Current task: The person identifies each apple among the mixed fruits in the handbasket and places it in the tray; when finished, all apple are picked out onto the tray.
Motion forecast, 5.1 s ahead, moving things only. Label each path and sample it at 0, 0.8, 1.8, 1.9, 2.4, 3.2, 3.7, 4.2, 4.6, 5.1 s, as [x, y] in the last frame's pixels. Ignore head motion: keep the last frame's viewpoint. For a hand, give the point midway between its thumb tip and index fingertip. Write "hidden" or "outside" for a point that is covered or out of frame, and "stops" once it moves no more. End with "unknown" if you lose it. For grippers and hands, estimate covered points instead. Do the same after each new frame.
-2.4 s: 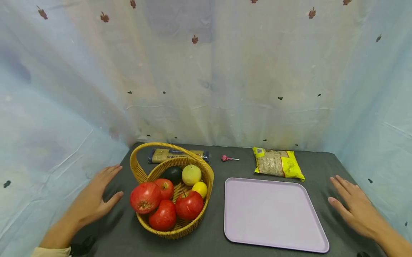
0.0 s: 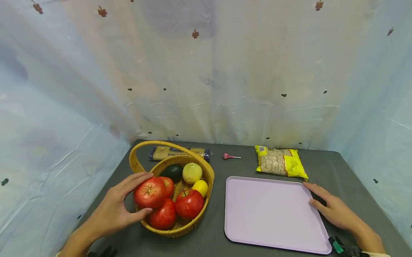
red apple with pale streaks: [150, 193] [206, 186] [309, 176] [313, 180] [298, 187] [292, 190] stops
left hand: [150, 195] [207, 185] [312, 176] [316, 179] [302, 186] [292, 189] [292, 181] [299, 204] [256, 221] [192, 205]

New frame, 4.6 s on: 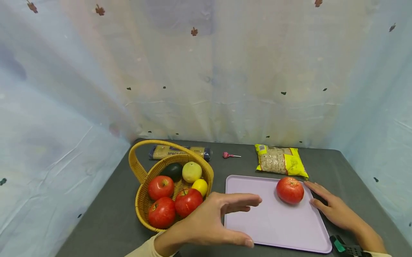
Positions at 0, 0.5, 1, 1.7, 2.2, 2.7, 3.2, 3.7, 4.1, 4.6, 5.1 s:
large red apple: [188, 202] [188, 202] [188, 202] [189, 203] [189, 203] [189, 195] [196, 202] [225, 208] [252, 213] [284, 216] [307, 222]
left hand: [255, 221] [190, 204] [174, 192] [184, 198] [186, 200] [187, 193] [195, 201] [225, 206] [251, 213] [284, 216] [306, 222]

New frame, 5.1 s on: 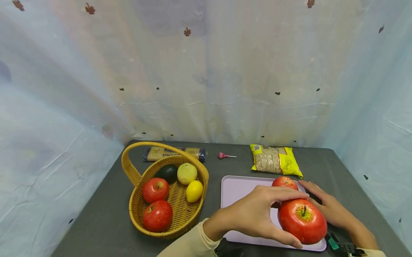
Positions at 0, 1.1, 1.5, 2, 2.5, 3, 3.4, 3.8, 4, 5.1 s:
red apple: [158, 216] [158, 216] [158, 216] [158, 216] [158, 216] [158, 216] [158, 216] [158, 216] [158, 216] [169, 216]
left hand: [302, 221] [299, 221] [297, 222] [298, 224] [296, 220] [260, 226] [202, 218] [156, 209] [151, 207] [173, 214]

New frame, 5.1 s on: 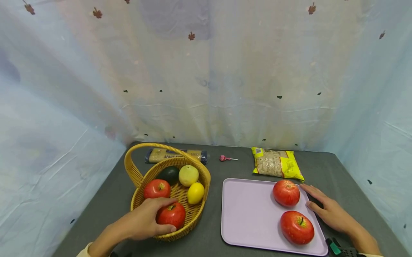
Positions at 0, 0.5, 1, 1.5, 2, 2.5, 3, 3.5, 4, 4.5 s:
red apple: [171, 216] [172, 212] [183, 210] [216, 208] [243, 200] [262, 195] [266, 189] [265, 188] [259, 190] [260, 192]
left hand: [175, 216] [174, 210] [184, 209] [217, 208] [244, 201] [264, 195] [269, 188] [268, 186] [261, 189] [261, 192]

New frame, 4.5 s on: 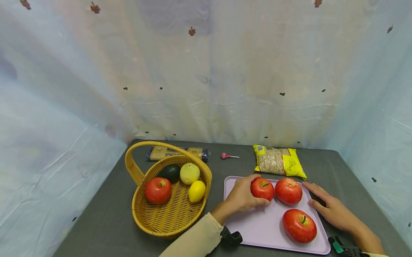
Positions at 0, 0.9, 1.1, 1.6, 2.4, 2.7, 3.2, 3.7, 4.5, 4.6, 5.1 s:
red apple: [158, 191] [158, 191] [158, 191] [158, 191] [158, 191] [158, 191] [158, 191] [163, 191] [165, 193] stops
left hand: [263, 191] [262, 190] [261, 187] [271, 197] [171, 199] [149, 192] [155, 190] [165, 189] [168, 190] stops

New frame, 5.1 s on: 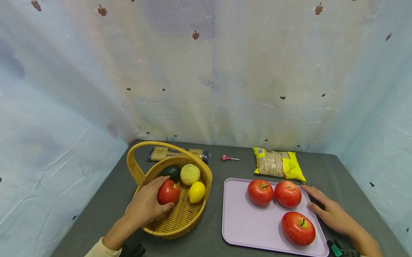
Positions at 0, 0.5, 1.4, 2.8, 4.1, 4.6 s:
red apple: [168, 193] [170, 191] [194, 198] [261, 211] [264, 220] [262, 219]
left hand: [168, 191] [172, 190] [192, 197] [263, 210] [265, 220] [265, 221]

